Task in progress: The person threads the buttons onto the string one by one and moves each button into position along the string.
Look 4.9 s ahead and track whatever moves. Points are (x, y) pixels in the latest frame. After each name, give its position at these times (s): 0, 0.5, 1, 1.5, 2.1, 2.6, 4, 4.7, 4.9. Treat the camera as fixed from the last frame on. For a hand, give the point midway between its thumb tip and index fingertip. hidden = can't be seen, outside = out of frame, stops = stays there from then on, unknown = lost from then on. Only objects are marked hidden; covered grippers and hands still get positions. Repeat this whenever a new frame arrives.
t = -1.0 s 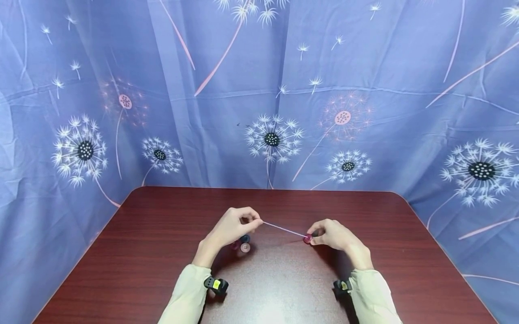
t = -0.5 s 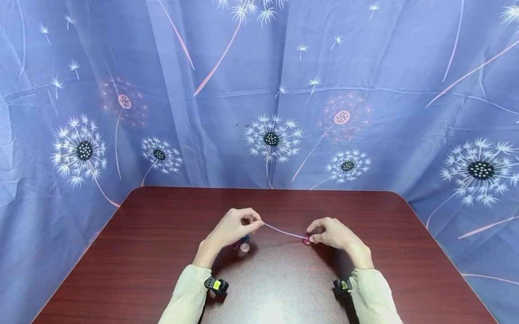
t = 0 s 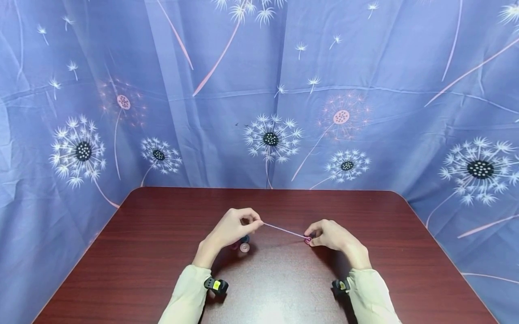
thin lilac string: (285, 230) (285, 235) (286, 237) (285, 238) (280, 234) (271, 230) stops
left hand: (264, 224) (266, 226) (269, 228) (270, 230) (270, 229) (272, 230) (265, 233) (260, 235) (259, 236)
right hand: (308, 241) (305, 232) (295, 227) (288, 228) (279, 228) (272, 232) (277, 229) stops

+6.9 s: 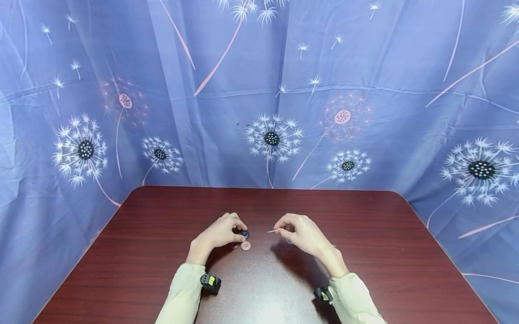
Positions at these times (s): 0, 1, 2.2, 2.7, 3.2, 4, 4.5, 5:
dark blue button: (246, 234) (249, 221) (248, 220) (250, 216) (253, 219) (255, 217) (258, 215) (260, 217)
left hand: (249, 236) (252, 222) (252, 222) (255, 216) (258, 221) (257, 219) (261, 215) (266, 216)

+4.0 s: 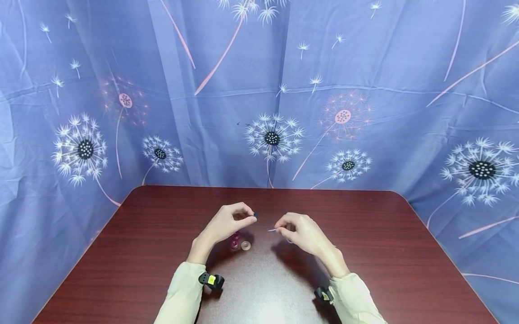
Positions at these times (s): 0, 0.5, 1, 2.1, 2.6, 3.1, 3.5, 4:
dark blue button: (255, 217) (258, 215) (261, 217) (267, 221) (269, 223) stops
left hand: (257, 219) (261, 215) (266, 216) (271, 222) stops

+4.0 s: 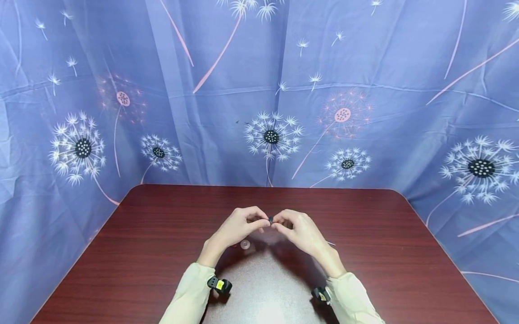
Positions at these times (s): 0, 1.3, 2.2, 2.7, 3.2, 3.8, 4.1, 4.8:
dark blue button: (271, 221) (271, 221) (270, 223) (270, 225) (271, 228) (276, 230) (280, 232) (287, 238)
left hand: (272, 223) (271, 226) (271, 227) (270, 226) (266, 224) (262, 222) stops
right hand: (275, 224) (274, 221) (272, 223) (272, 227) (275, 228) (279, 230) (283, 232) (291, 237)

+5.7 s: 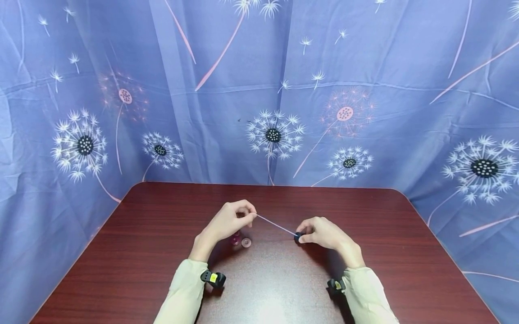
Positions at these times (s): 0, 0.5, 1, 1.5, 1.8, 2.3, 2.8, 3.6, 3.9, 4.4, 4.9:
left hand: (258, 215) (258, 215) (260, 218) (261, 219) (261, 219) (262, 219) (261, 220) (264, 221) (266, 222) (269, 224) (271, 225)
right hand: (301, 237) (304, 238) (306, 228) (303, 224) (301, 223) (296, 220) (293, 220) (286, 222) (282, 223) (277, 223) (273, 227)

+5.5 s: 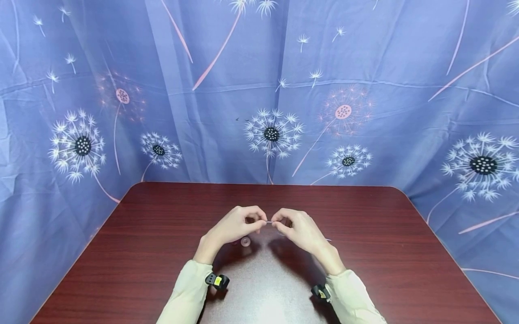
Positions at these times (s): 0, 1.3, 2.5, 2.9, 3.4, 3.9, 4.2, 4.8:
magenta button: hidden hidden (235, 233) (235, 233) (235, 230) (236, 230) (236, 228) (238, 222)
left hand: (268, 223) (262, 219) (245, 223) (240, 227) (237, 231) (240, 232) (240, 231) (241, 223)

